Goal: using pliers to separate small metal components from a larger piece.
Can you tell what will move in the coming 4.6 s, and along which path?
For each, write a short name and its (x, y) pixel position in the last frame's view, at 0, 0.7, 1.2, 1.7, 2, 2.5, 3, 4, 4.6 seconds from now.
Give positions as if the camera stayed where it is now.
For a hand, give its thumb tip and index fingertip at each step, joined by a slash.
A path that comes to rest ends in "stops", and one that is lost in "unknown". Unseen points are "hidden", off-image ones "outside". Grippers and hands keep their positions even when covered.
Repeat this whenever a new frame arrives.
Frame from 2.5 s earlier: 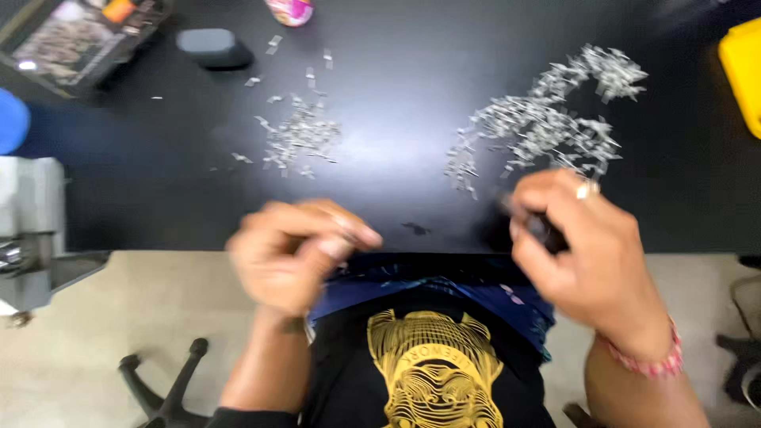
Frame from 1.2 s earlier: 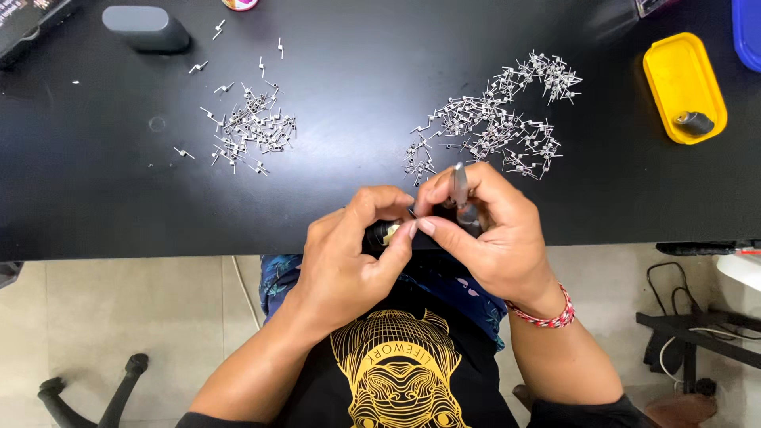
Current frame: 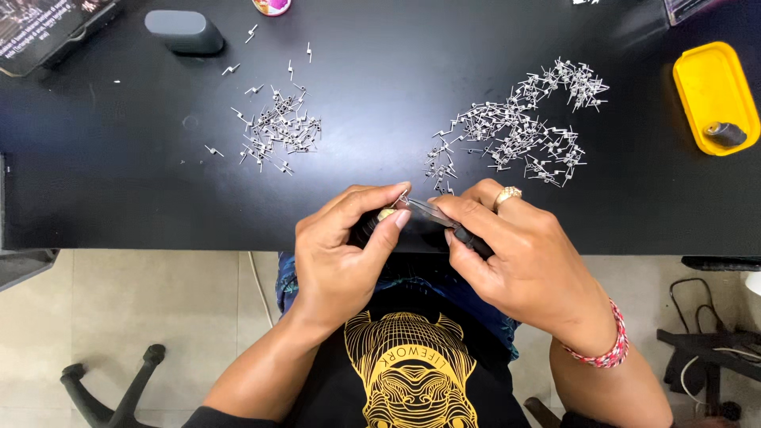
black-handled needle-nose pliers: (449, 225) (448, 232) (449, 238) (449, 241) (498, 208) (444, 190) (487, 200) (446, 229) (437, 244)
black hand tool with pale yellow tip: (376, 222) (372, 232) (384, 240) (382, 254) (327, 229) (317, 210) (390, 239) (375, 225) (369, 254)
small metal spring: (402, 199) (397, 212) (405, 218) (401, 227) hidden hidden hidden hidden hidden
small metal spring: hidden hidden hidden hidden hidden hidden (433, 222) (401, 206) (392, 227)
left hand: (401, 213)/(402, 190) (400, 228)/(389, 210) (407, 236)/(400, 218) (390, 230)/(396, 225) (332, 197)/(340, 192) (323, 203)/(327, 174) (424, 229)/(425, 228) (401, 220)/(403, 199) (383, 224)/(384, 225)
right hand: (454, 232)/(434, 211) (455, 238)/(427, 219) (455, 245)/(433, 225) (454, 244)/(433, 222) (492, 215)/(488, 204) (461, 198)/(446, 185) (444, 214)/(461, 203) (454, 236)/(432, 217) (443, 252)/(416, 233)

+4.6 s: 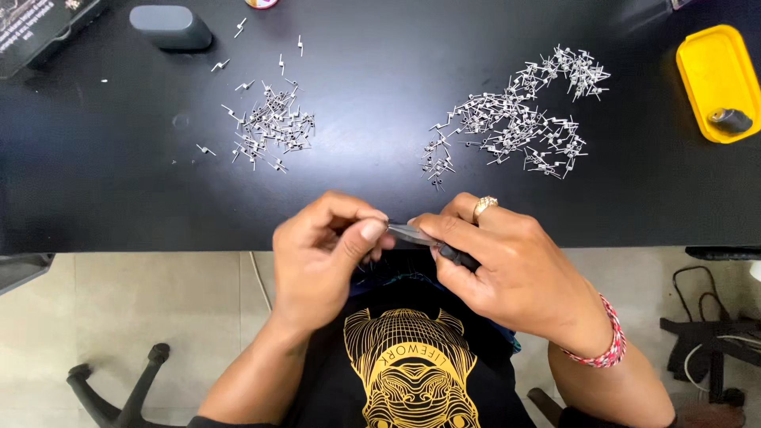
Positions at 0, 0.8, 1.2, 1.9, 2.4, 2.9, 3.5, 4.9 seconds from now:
black-handled needle-nose pliers: (433, 241) (452, 235) (429, 240) (471, 199) (479, 188) (489, 202) (445, 233) (433, 243)
black hand tool with pale yellow tip: (364, 253) (364, 259) hidden hidden (349, 216) (376, 242) (363, 262) (361, 245)
small metal spring: hidden hidden hidden hidden hidden (431, 221) (385, 216) (386, 224)
left hand: (377, 222)/(379, 223) (381, 233)/(376, 187) (379, 242)/(379, 237) (236, 169)/(216, 158) (361, 219)/(368, 199) (417, 232)/(417, 230) (376, 227)/(383, 221) (389, 244)/(376, 222)
right hand: (439, 249)/(411, 231) (458, 236)/(431, 215) (438, 241)/(415, 222) (470, 205)/(463, 196) (447, 188)/(453, 184) (443, 220)/(463, 211) (452, 239)/(425, 215) (449, 255)/(417, 230)

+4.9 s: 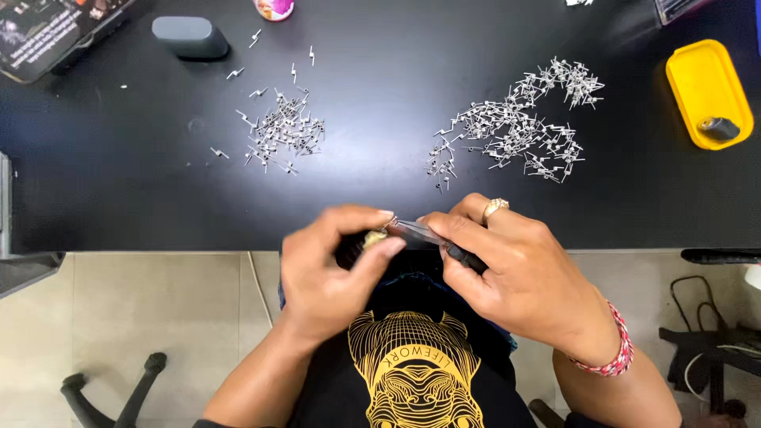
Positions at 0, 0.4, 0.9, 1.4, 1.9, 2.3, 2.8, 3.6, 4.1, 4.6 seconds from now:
black-handled needle-nose pliers: (438, 240) (441, 245) (440, 237) (434, 256) (449, 183) (478, 184) (486, 196) (444, 223) (445, 227) (444, 236)
black hand tool with pale yellow tip: (369, 241) (375, 263) hidden hidden hidden (368, 225) (386, 238) (380, 251) (373, 227) (373, 245)
small metal spring: (392, 221) (395, 233) (389, 229) (379, 255) hidden hidden hidden hidden hidden hidden
small metal spring: hidden hidden hidden hidden hidden hidden (435, 216) (402, 206) (397, 203) (397, 220)
left hand: (396, 240)/(383, 219) (388, 245)/(386, 241) (383, 241)/(382, 235) (369, 258)/(371, 253) (269, 173)/(270, 171) (399, 219)/(409, 207) (424, 224)/(423, 222) (393, 215)/(399, 210) (396, 217)/(395, 197) (396, 233)/(391, 227)
right hand: (453, 251)/(423, 227) (443, 250)/(420, 233) (450, 238)/(425, 217) (446, 258)/(417, 230) (458, 184)/(450, 178) (451, 186)/(457, 179) (447, 213)/(464, 195) (450, 228)/(426, 204) (452, 237)/(430, 215) (450, 241)/(421, 225)

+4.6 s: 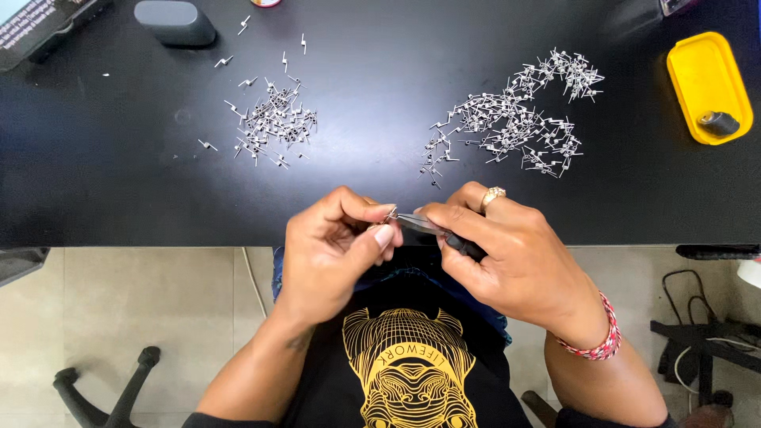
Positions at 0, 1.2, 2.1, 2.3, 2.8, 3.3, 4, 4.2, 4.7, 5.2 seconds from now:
black-handled needle-nose pliers: (440, 232) (450, 225) (480, 188) (471, 197) (435, 223) (431, 224) (429, 232) (431, 234) (439, 233) (431, 237)
black hand tool with pale yellow tip: (366, 241) (363, 245) (381, 242) (386, 241) (357, 248) (360, 222) (358, 235) (364, 242) (369, 253) (358, 252)
small metal spring: hidden hidden (426, 215) (422, 219) (379, 201) (384, 202) (381, 215) (385, 219) (386, 221) (386, 228)
left hand: (390, 229)/(385, 223) (370, 218)/(373, 214) (411, 232)/(412, 222) (409, 232)/(409, 220) (371, 210)/(375, 207) (383, 219)/(387, 196) (386, 233)/(374, 209) (382, 235)/(375, 233) (377, 225)/(383, 222) (380, 236)/(382, 229)
right hand: (446, 237)/(416, 221) (462, 234)/(439, 215) (434, 208)/(457, 193) (428, 215)/(448, 205) (441, 227)/(418, 202) (435, 234)/(416, 211) (441, 242)/(414, 221) (439, 242)/(412, 224) (445, 241)/(421, 216) (443, 235)/(414, 215)

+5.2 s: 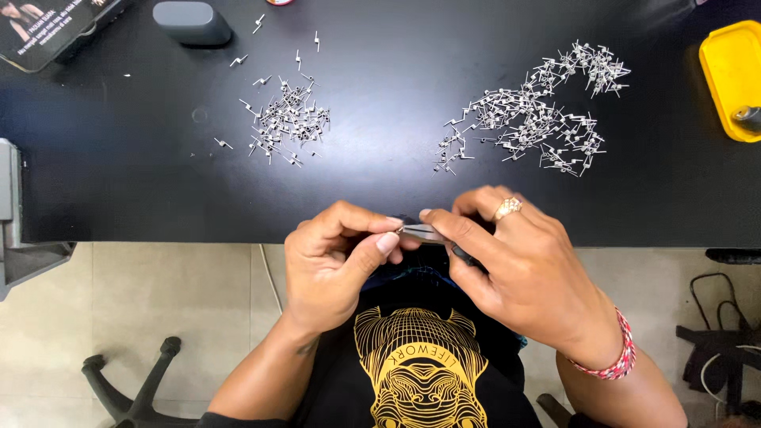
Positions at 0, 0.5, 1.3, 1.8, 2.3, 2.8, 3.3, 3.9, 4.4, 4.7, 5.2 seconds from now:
black-handled needle-nose pliers: (445, 238) (451, 236) (436, 237) (441, 244) (454, 237) (485, 192) (435, 185) (476, 180) (448, 213) (441, 219) (439, 226)
black hand tool with pale yellow tip: (371, 252) (356, 253) (367, 256) (372, 247) (372, 257) (353, 231) (337, 207) (384, 225) (367, 232) (376, 246) (364, 226)
small metal spring: (400, 228) (375, 214) (393, 226) (393, 228) (389, 223) (334, 199) (284, 177) stops
small metal spring: hidden hidden hidden hidden hidden hidden hidden (422, 204) (385, 190) (395, 204) (387, 206)
left hand: (393, 237)/(395, 230) (363, 219)/(360, 207) (385, 228)/(383, 224) (398, 250)/(389, 225) (378, 232)/(383, 226) (269, 166)/(243, 155) (350, 218)/(352, 183) (410, 217)/(405, 201) (375, 199)/(382, 196) (386, 213)/(390, 209) (390, 220)/(379, 199)
right hand: (458, 236)/(428, 216) (462, 241)/(435, 215) (447, 244)/(421, 223) (453, 251)/(422, 231) (459, 246)/(435, 217) (480, 199)/(474, 189) (434, 184)/(429, 178) (433, 202)/(449, 187) (452, 220)/(429, 197) (452, 225)/(428, 201) (447, 238)/(420, 211)

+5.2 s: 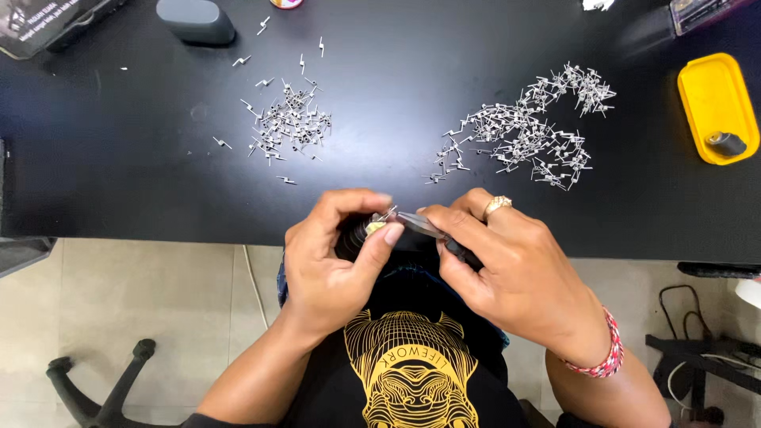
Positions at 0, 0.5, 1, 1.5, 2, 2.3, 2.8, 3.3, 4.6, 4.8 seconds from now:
black-handled needle-nose pliers: (440, 233) (442, 238) (447, 241) (447, 238) (438, 265) (503, 207) (433, 189) (431, 189) (435, 221) (436, 222)
black hand tool with pale yellow tip: (367, 231) (368, 246) (382, 255) hidden hidden hidden (320, 202) (356, 228) (369, 247) (362, 218)
small metal spring: (390, 212) (398, 218) (402, 226) (400, 228) (387, 265) hidden hidden hidden hidden hidden
left hand: (393, 226)/(383, 205) (399, 233)/(390, 225) (393, 231)/(396, 228) (396, 236)/(394, 228) (382, 264)/(378, 260) (303, 202)/(284, 195) (328, 198)/(330, 179) (387, 215)/(392, 200) (381, 212)/(391, 204) (387, 212)/(389, 193)
right hand: (447, 245)/(422, 218) (450, 247)/(428, 224) (454, 246)/(429, 224) (459, 243)/(434, 217) (442, 260)/(422, 242) (499, 210)/(492, 200) (449, 180)/(431, 183) (441, 188)/(429, 183) (444, 225)/(421, 204) (444, 230)/(421, 207)

